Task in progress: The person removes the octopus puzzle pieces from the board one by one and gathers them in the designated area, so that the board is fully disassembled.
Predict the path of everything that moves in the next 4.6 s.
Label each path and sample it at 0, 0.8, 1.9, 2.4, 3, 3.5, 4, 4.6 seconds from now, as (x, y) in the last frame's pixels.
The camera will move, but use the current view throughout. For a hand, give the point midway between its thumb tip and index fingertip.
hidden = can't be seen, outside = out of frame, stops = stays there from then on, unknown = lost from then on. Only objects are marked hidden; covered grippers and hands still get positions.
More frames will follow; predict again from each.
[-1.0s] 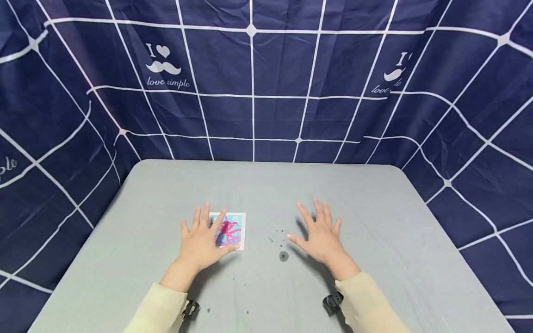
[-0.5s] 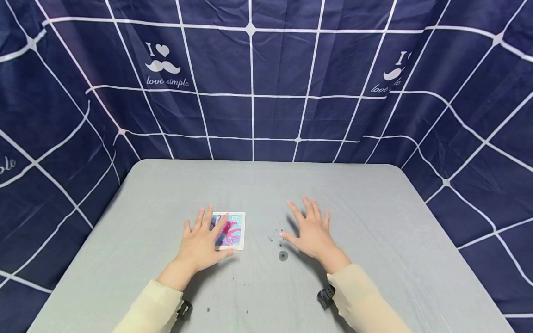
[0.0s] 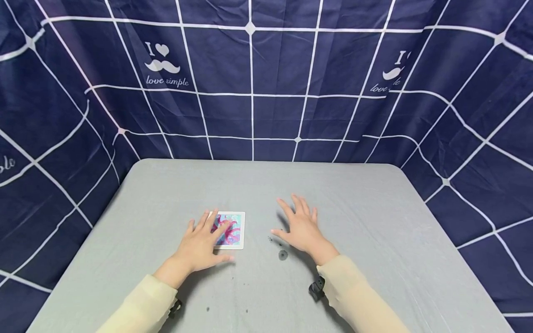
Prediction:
right hand: (282, 215) (263, 214) (247, 215) (246, 216) stops

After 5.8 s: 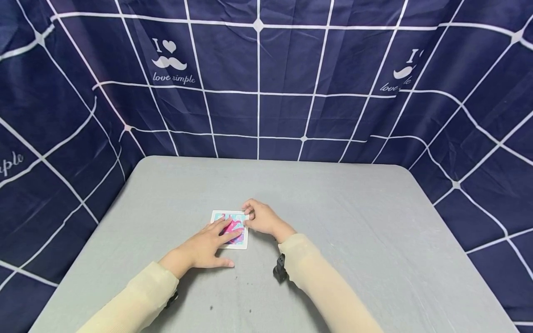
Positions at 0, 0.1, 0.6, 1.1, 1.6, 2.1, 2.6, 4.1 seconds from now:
light blue corner puzzle piece: (241, 218) (241, 218) (241, 218) (241, 218) (241, 218) (241, 217) (241, 217) (275, 216)
right hand: (250, 216) (250, 216) (249, 217) (249, 218) (250, 216) (251, 212) (251, 216) (285, 215)

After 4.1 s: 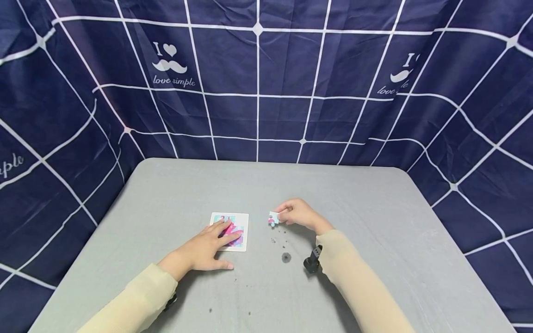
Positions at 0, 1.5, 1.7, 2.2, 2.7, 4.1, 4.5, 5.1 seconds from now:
light blue corner puzzle piece: (274, 218) (292, 223) stops
right hand: (284, 217) (303, 223) (303, 223) (303, 218) (294, 216) (251, 219) (246, 220) (243, 220)

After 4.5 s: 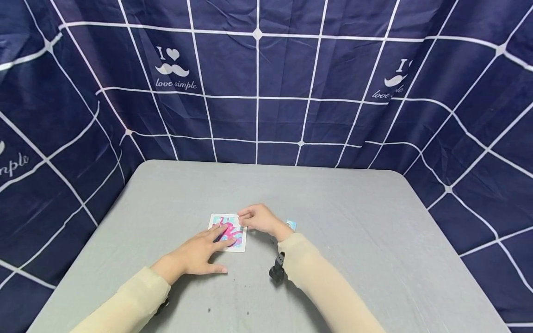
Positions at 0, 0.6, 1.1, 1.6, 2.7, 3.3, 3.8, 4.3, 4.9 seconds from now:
blue and pink edge puzzle piece: (228, 221) (228, 221) (228, 221) (229, 220) (232, 218) (244, 210) (255, 213) (266, 215) (271, 220)
right hand: (246, 220) (242, 221) (243, 220) (242, 219) (244, 217) (257, 211) (267, 212) (279, 215) (285, 220)

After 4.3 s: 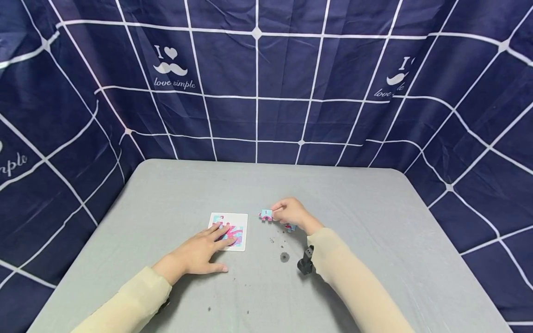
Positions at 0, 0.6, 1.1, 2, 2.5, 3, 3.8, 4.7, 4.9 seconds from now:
blue and pink edge puzzle piece: (266, 215) (271, 220) (272, 222) (273, 223) stops
right hand: (279, 215) (285, 220) (286, 222) (287, 221) (287, 219) (277, 217) (255, 216) (237, 217) (235, 218)

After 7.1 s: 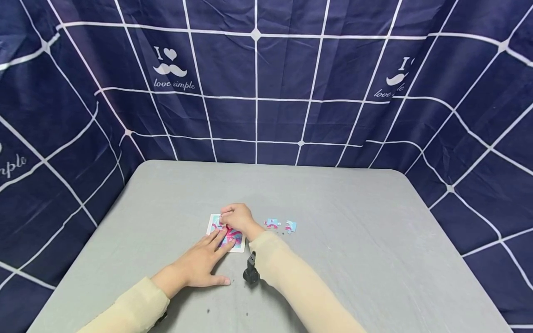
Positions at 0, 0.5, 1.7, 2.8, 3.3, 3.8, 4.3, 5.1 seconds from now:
aqua and pink corner puzzle piece: (217, 220) (217, 219) (241, 213) (255, 222) (254, 223) (254, 223) (254, 223) hidden
right hand: (227, 218) (226, 219) (251, 210) (264, 220) (265, 222) (266, 219) (262, 219) (249, 222)

